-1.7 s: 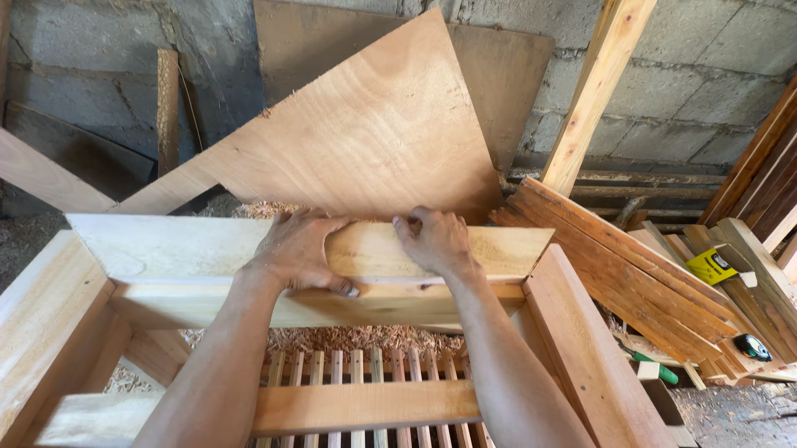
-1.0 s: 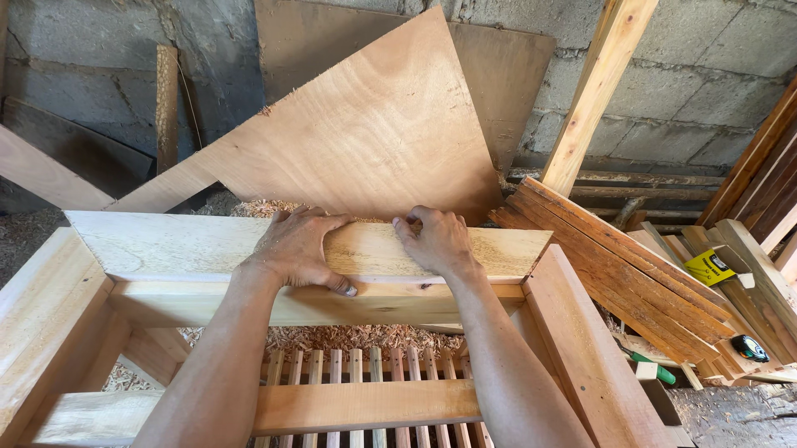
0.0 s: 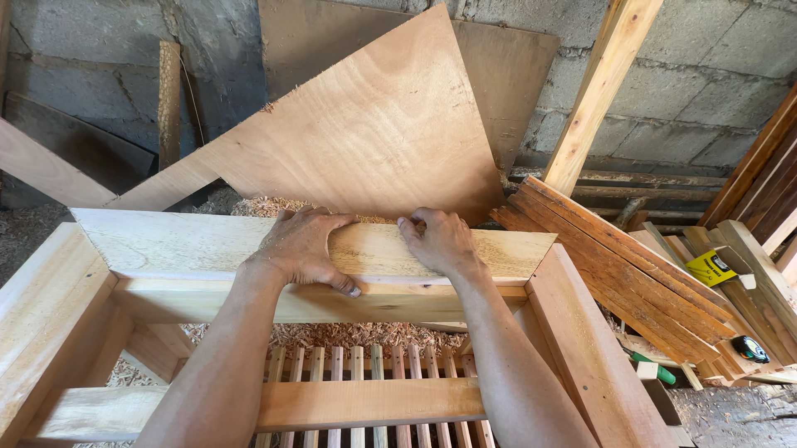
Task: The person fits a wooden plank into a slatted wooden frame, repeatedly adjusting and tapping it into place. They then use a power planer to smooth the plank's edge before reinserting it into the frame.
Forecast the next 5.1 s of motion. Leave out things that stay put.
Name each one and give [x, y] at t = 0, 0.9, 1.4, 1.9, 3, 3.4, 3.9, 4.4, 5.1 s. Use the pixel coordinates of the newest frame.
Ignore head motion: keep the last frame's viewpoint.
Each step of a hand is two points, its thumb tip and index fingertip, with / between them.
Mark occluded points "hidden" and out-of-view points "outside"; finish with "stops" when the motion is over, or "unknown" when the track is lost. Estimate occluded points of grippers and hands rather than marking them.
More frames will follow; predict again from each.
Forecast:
pale wooden plank with mitered ends: [316, 249] [313, 249] [316, 248] [319, 251] [318, 250] [317, 250] [322, 249] [326, 252] [360, 247]
right hand: [400, 222]/[411, 223] [400, 221]/[410, 228] [400, 221]/[410, 231] [401, 222]/[410, 225] [400, 222]/[409, 226] [399, 223]/[408, 228] [400, 222]/[409, 226] [403, 224]/[408, 227] [414, 220]/[428, 215]

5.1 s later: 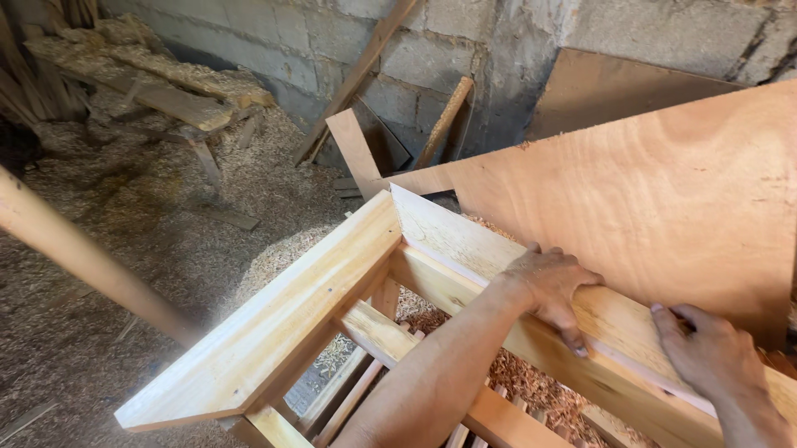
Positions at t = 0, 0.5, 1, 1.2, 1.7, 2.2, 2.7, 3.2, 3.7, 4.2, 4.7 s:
pale wooden plank with mitered ends: [579, 309] [577, 308] [574, 305] [580, 311] [540, 291] [539, 297] [539, 293] stops
left hand: [575, 361]/[600, 289] [576, 362]/[599, 282] [576, 365]/[603, 284] [576, 363]/[602, 282] [565, 362]/[593, 278] [554, 360]/[584, 277] [557, 364]/[583, 279] stops
right hand: [655, 310]/[672, 313] [655, 313]/[672, 320] [654, 313]/[671, 318] [686, 312]/[697, 313] outside outside outside outside outside outside outside

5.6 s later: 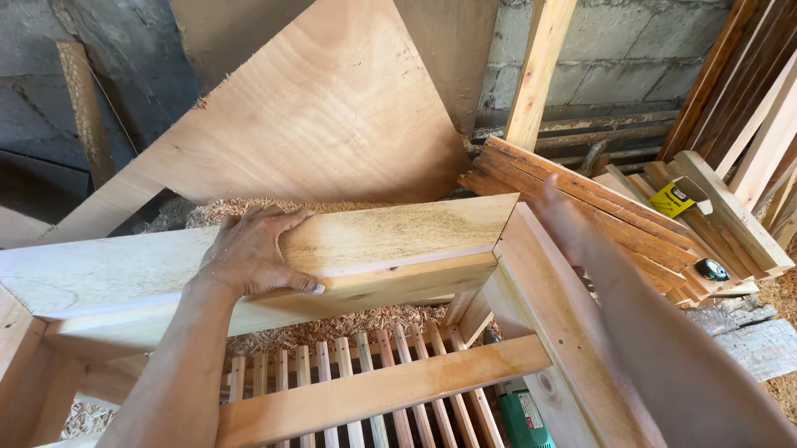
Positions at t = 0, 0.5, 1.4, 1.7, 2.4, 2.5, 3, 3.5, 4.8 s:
pale wooden plank with mitered ends: [268, 253] [268, 254] [316, 244] [319, 242] [319, 244] [318, 249] [273, 259] [277, 262] [274, 248]
left hand: [320, 301]/[306, 212] [319, 301]/[305, 212] [328, 291]/[318, 212] [320, 289]/[317, 213] [316, 275]/[316, 212] [315, 273]/[316, 214] [306, 278]/[310, 221] [300, 283]/[309, 213] [309, 282]/[312, 204]
right hand: [561, 176]/[528, 200] [528, 177]/[492, 204] [318, 250]/[324, 219] [315, 245]/[327, 211] [318, 245]/[326, 212] [320, 245]/[324, 211] [307, 254]/[322, 220] [309, 254]/[322, 219] [307, 247]/[325, 214]

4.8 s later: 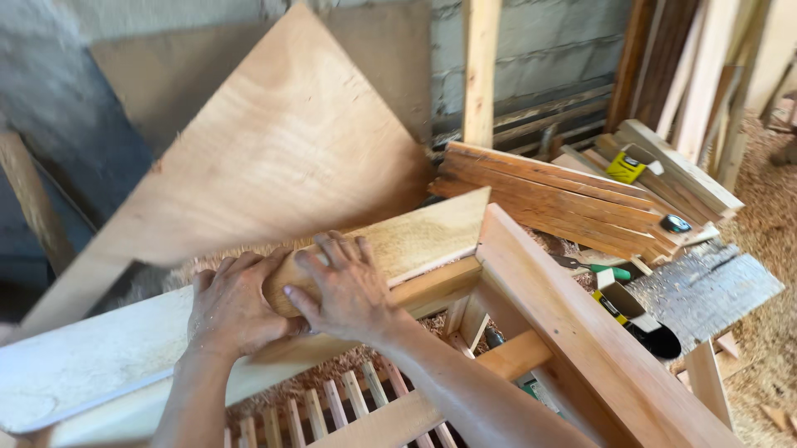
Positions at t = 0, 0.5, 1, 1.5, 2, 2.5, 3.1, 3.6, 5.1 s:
pale wooden plank with mitered ends: [255, 299] [356, 252] outside outside outside outside outside outside [698, 307]
left hand: [298, 324]/[285, 245] [398, 304]/[381, 199] unknown
right hand: [288, 290]/[301, 252] [635, 264]/[718, 237] outside outside outside unknown

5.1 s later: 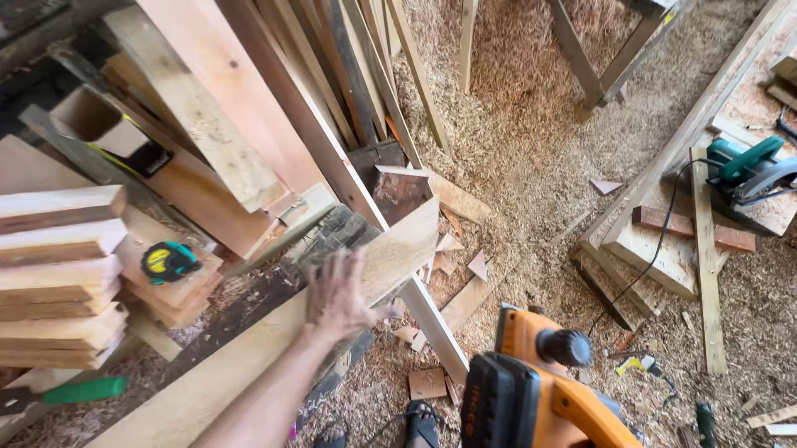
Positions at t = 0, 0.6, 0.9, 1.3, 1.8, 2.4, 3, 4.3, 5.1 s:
pale wooden plank with mitered ends: [274, 348] [289, 331] [293, 334] [306, 322] [308, 320] [310, 320] [311, 317] [312, 318] [305, 304]
orange and black power planer: [529, 398] [493, 340] [482, 330] [482, 316] [491, 304] [499, 295] [502, 283] [515, 271] [472, 406]
left hand: [392, 304]/[354, 240] [393, 309]/[359, 242] [397, 312]/[360, 242] [397, 309]/[361, 240] [400, 306]/[364, 240] [399, 311]/[364, 241] [399, 310]/[362, 244] [396, 306]/[360, 241] [374, 303]/[339, 212]
right hand: [613, 365]/[561, 371] [581, 341]/[527, 349] [548, 329]/[512, 340] [540, 316]/[507, 327] [547, 305]/[513, 312] [553, 295]/[522, 306] [556, 282]/[523, 292] [585, 261]/[531, 257] [488, 400]/[490, 406]

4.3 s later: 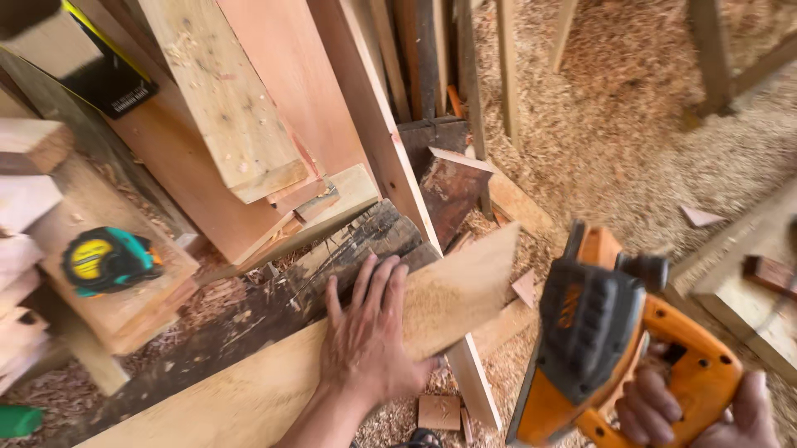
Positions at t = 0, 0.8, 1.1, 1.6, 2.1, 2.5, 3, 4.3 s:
pale wooden plank with mitered ends: [311, 363] [298, 385] outside outside outside hidden hidden hidden
orange and black power planer: [610, 342] outside outside [358, 408] [270, 418] hidden hidden hidden
left hand: [432, 365]/[396, 260] [415, 408]/[383, 242] [368, 435]/[301, 252] outside outside unknown
right hand: [761, 373]/[659, 340] outside outside [293, 379]/[300, 358] [173, 383]/[199, 357] unknown

